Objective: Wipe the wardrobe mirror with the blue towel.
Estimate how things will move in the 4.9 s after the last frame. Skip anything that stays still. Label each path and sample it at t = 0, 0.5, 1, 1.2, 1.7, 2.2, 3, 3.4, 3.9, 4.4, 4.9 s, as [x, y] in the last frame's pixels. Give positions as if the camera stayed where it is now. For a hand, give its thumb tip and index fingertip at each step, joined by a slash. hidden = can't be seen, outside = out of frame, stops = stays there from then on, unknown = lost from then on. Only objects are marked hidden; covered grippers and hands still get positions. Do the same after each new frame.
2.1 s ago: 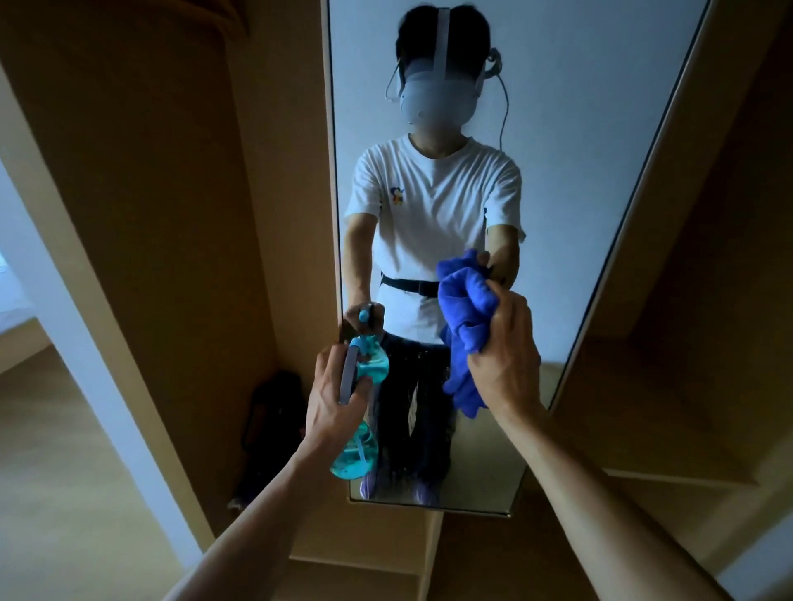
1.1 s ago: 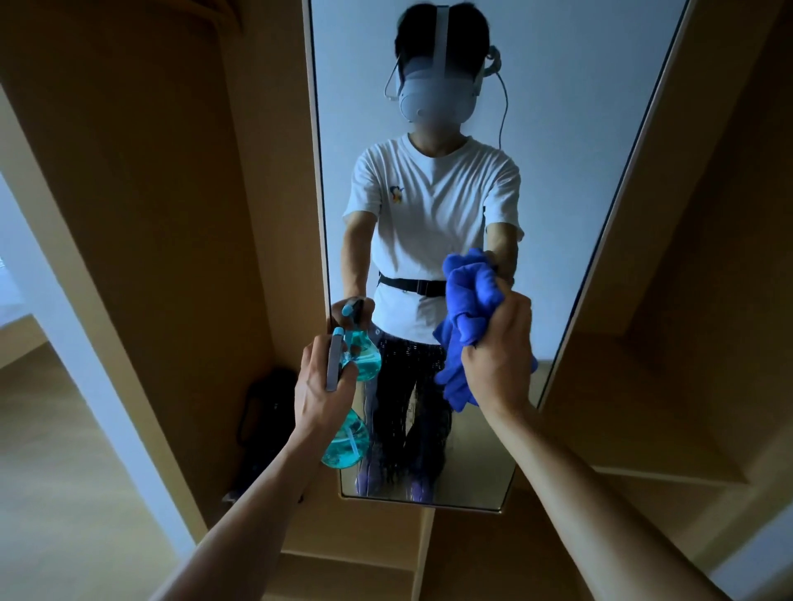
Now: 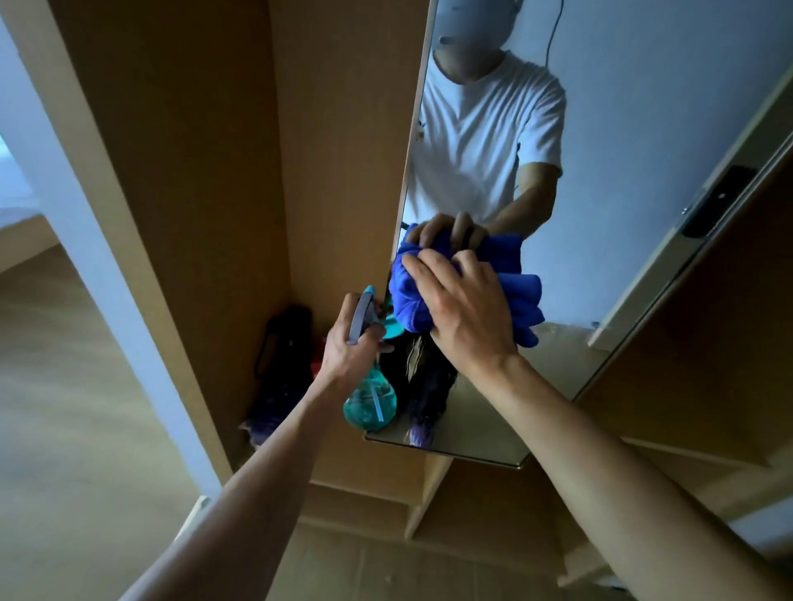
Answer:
blue towel: [465, 304] [454, 327] [443, 351] [443, 353] [455, 293] [458, 344] [495, 349] [544, 317] [553, 345] [564, 368] [629, 326]
teal spray bottle: [369, 374] [352, 374] [354, 378] [350, 379] [356, 382] [353, 390] [382, 399] [400, 402] [398, 404] [408, 408] [410, 405]
left hand: [381, 327]/[385, 310] [370, 331]/[378, 318] [373, 335]/[377, 321] [372, 337]/[377, 322] [369, 338]/[374, 324] [374, 348]/[376, 335] [403, 360]/[398, 337] [427, 366]/[421, 340] [423, 374]/[417, 345] [423, 372]/[424, 347] [430, 368]/[424, 339]
right hand: [440, 303]/[416, 257] [431, 326]/[407, 286] [411, 343]/[395, 316] [417, 345]/[400, 315] [430, 290]/[411, 244] [436, 340]/[414, 298] [475, 346]/[447, 315] [513, 322]/[490, 283] [525, 350]/[505, 307] [538, 362]/[509, 335] [597, 324]/[579, 281]

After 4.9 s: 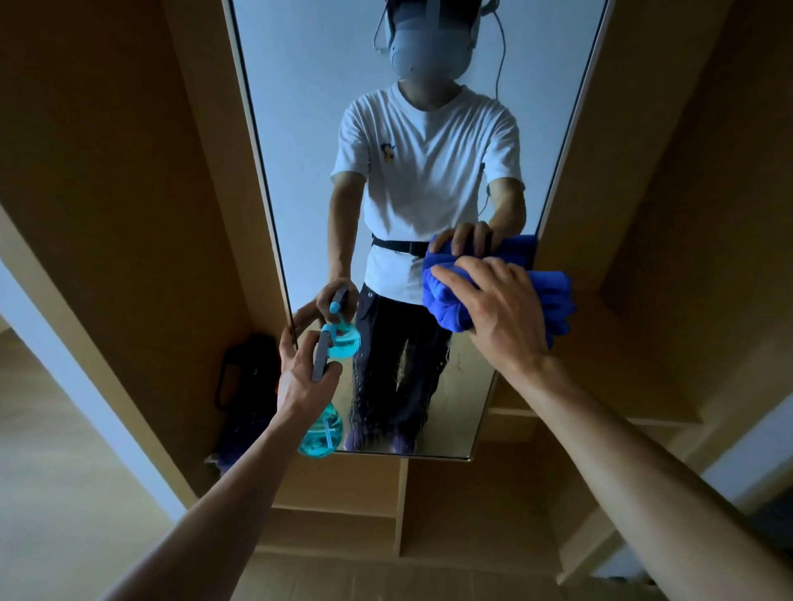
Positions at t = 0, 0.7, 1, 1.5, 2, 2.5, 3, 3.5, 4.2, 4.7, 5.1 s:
blue towel: [496, 300] [502, 340] [507, 322] [493, 378] [496, 325] [450, 321] [322, 330] [308, 332] [463, 338] [485, 349] [400, 336]
teal spray bottle: [320, 404] [323, 409] [322, 408] [314, 412] [305, 405] [292, 397] [281, 396] [275, 394] [294, 407] [295, 421] [280, 417]
left hand: [337, 367]/[330, 341] [337, 372]/[332, 343] [337, 373]/[333, 344] [337, 376]/[333, 349] [323, 368]/[320, 345] [311, 364]/[307, 340] [287, 354]/[292, 334] [287, 352]/[289, 328] [299, 368]/[290, 350] [310, 382]/[303, 355] [295, 379]/[291, 365]
right hand: [470, 302]/[445, 265] [483, 341]/[457, 305] [488, 331]/[465, 288] [486, 387]/[462, 342] [505, 317]/[514, 288] [451, 313]/[459, 300] [314, 335]/[322, 286] [308, 334]/[314, 291] [472, 324]/[464, 320] [479, 346]/[479, 306] [389, 342]/[379, 300]

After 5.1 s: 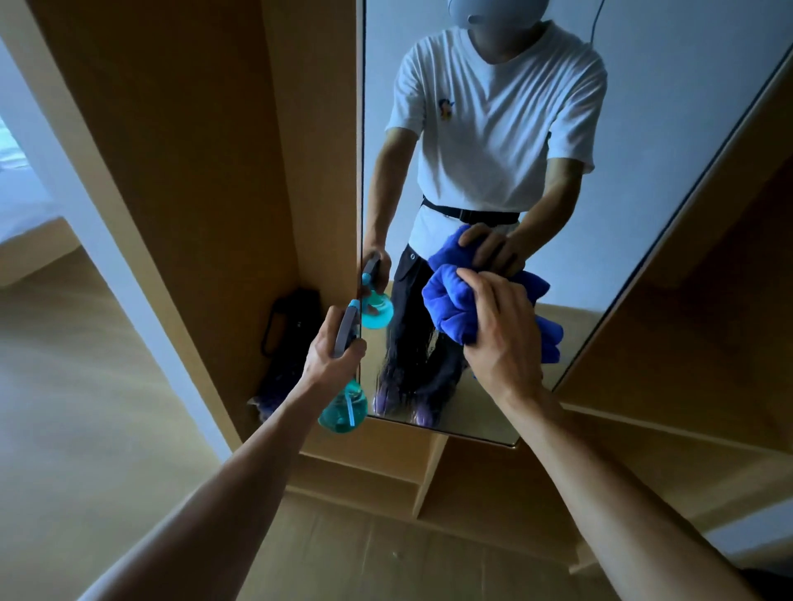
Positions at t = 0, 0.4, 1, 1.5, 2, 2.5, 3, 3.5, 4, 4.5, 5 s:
blue towel: [483, 315] [439, 291] [410, 332] [422, 317] [420, 354] [465, 318] [456, 372] [504, 336] [491, 380] [537, 349] [522, 387]
teal spray bottle: [343, 380] [335, 370] [331, 366] [330, 367] [337, 378] [351, 388] [362, 398] [381, 407] [376, 411] [379, 408] [381, 415]
left hand: [361, 344]/[358, 328] [352, 335]/[344, 325] [345, 335]/[350, 316] [350, 334]/[351, 319] [354, 346]/[354, 329] [368, 362]/[368, 333] [380, 369]/[379, 346] [397, 382]/[398, 353] [394, 385]/[394, 360] [397, 384]/[396, 357] [399, 389]/[400, 368]
right hand: [470, 319]/[465, 271] [426, 295]/[409, 246] [385, 330]/[372, 298] [402, 323]/[386, 279] [394, 363]/[377, 323] [442, 336]/[426, 277] [433, 377]/[412, 343] [483, 352]/[460, 298] [469, 377]/[445, 353] [512, 353]/[489, 311] [503, 383]/[476, 361]

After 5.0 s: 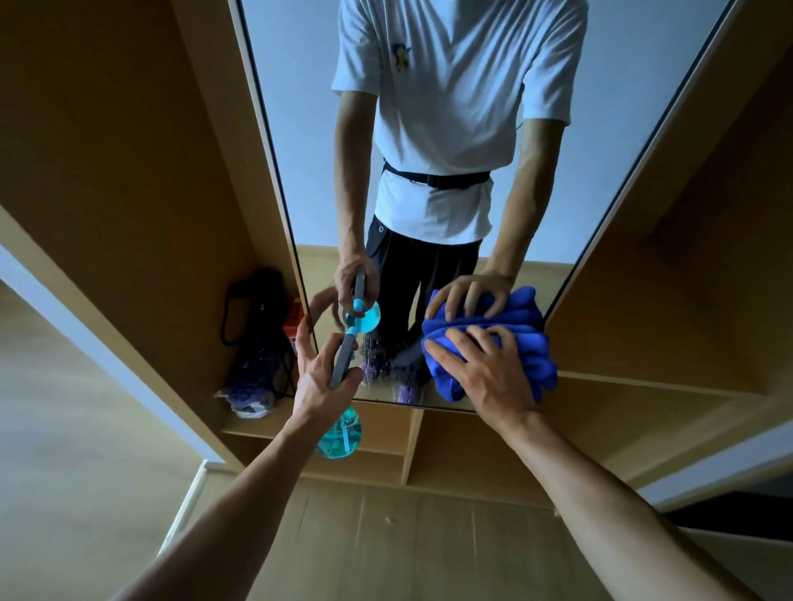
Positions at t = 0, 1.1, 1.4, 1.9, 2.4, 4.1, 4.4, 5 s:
blue towel: [488, 359] [515, 376] [509, 374] [523, 336] [502, 336] [312, 329] [311, 328] [389, 336]
teal spray bottle: [339, 405] [336, 408] [327, 402] [329, 393] [319, 398] [276, 393] [271, 389] [283, 397]
left hand: [357, 375]/[356, 352] [354, 378]/[354, 355] [345, 373]/[343, 346] [348, 363]/[347, 336] [339, 367]/[343, 340] [295, 352]/[302, 332] [290, 347]/[301, 322] [299, 366]/[305, 344]
right hand: [468, 357]/[438, 336] [499, 384]/[465, 351] [512, 371]/[508, 329] [526, 329]/[538, 309] [495, 335]/[518, 315] [313, 349]/[331, 304] [301, 335]/[321, 313] [382, 349]/[371, 302]

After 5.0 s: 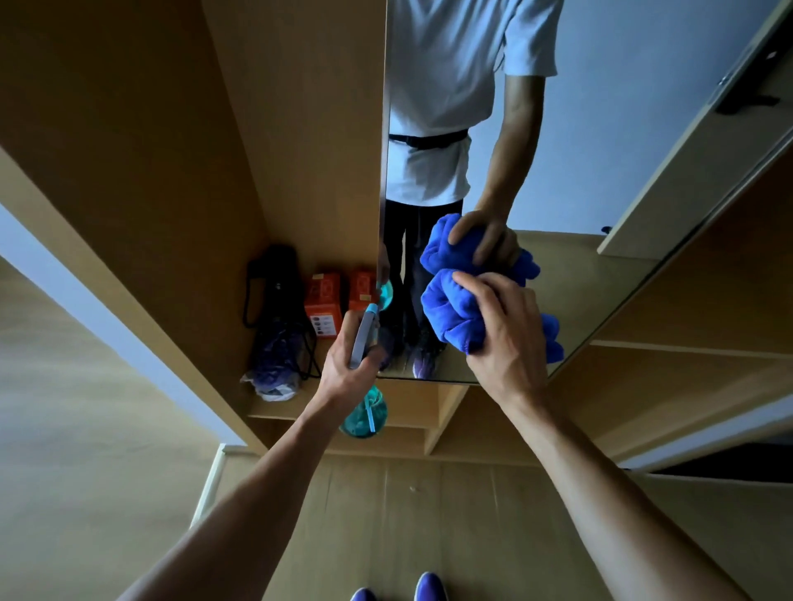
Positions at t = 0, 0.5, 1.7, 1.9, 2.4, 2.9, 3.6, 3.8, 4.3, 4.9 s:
blue towel: [481, 316] [473, 316] [481, 325] [484, 327] [493, 334] [492, 300] [537, 285] [531, 294] [491, 286] [442, 338]
teal spray bottle: [363, 384] [360, 384] [372, 395] [371, 393] [373, 399] [370, 399] [384, 421] [369, 413] [377, 391] [370, 399]
left hand: [378, 351]/[377, 327] [378, 355]/[375, 331] [383, 363]/[383, 351] [384, 365]/[383, 352] [389, 371]/[389, 358] [386, 373]/[387, 357] [408, 384]/[410, 370] [382, 363]/[387, 373] [388, 342]/[390, 356] [377, 362]/[381, 356]
right hand: [470, 330]/[461, 280] [454, 326]/[442, 276] [469, 322]/[453, 291] [461, 325]/[450, 289] [478, 325]/[461, 304] [471, 292]/[452, 262] [540, 270]/[547, 251] [540, 284]/[538, 258] [466, 279]/[455, 251] [432, 333]/[399, 318]

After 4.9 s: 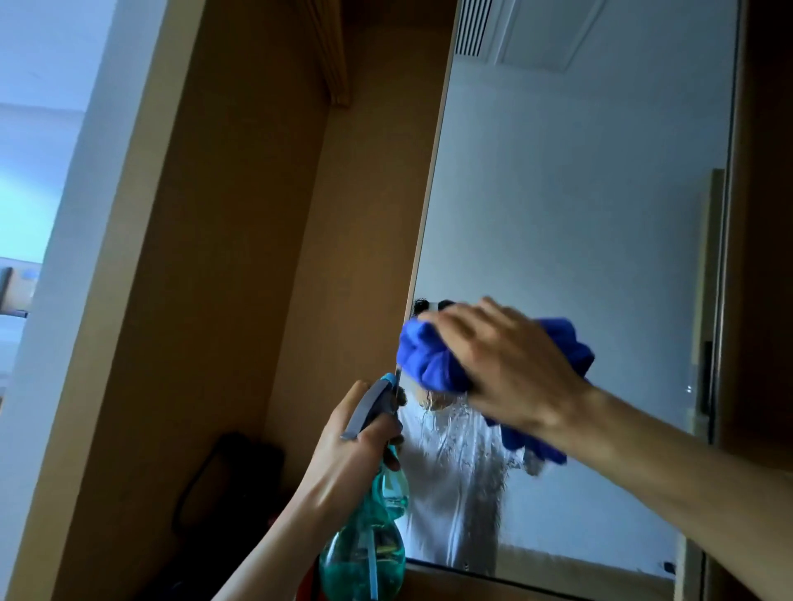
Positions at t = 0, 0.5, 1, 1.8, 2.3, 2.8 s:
blue towel: [489, 372] [489, 320] [540, 292] [554, 302] [554, 419] [610, 388]
teal spray bottle: [364, 517] [369, 513] [370, 528] [393, 533] [406, 545] [423, 533]
left hand: [390, 424]/[398, 410] [385, 420]/[383, 409] [399, 434]/[407, 413] [425, 434]/[428, 425] [442, 435]/[443, 419] [453, 430]/[451, 420]
right hand: [474, 374]/[432, 321] [454, 341]/[416, 295] [512, 297]/[479, 246] [532, 290]/[497, 242] [539, 417]/[481, 377] [575, 394]/[530, 352]

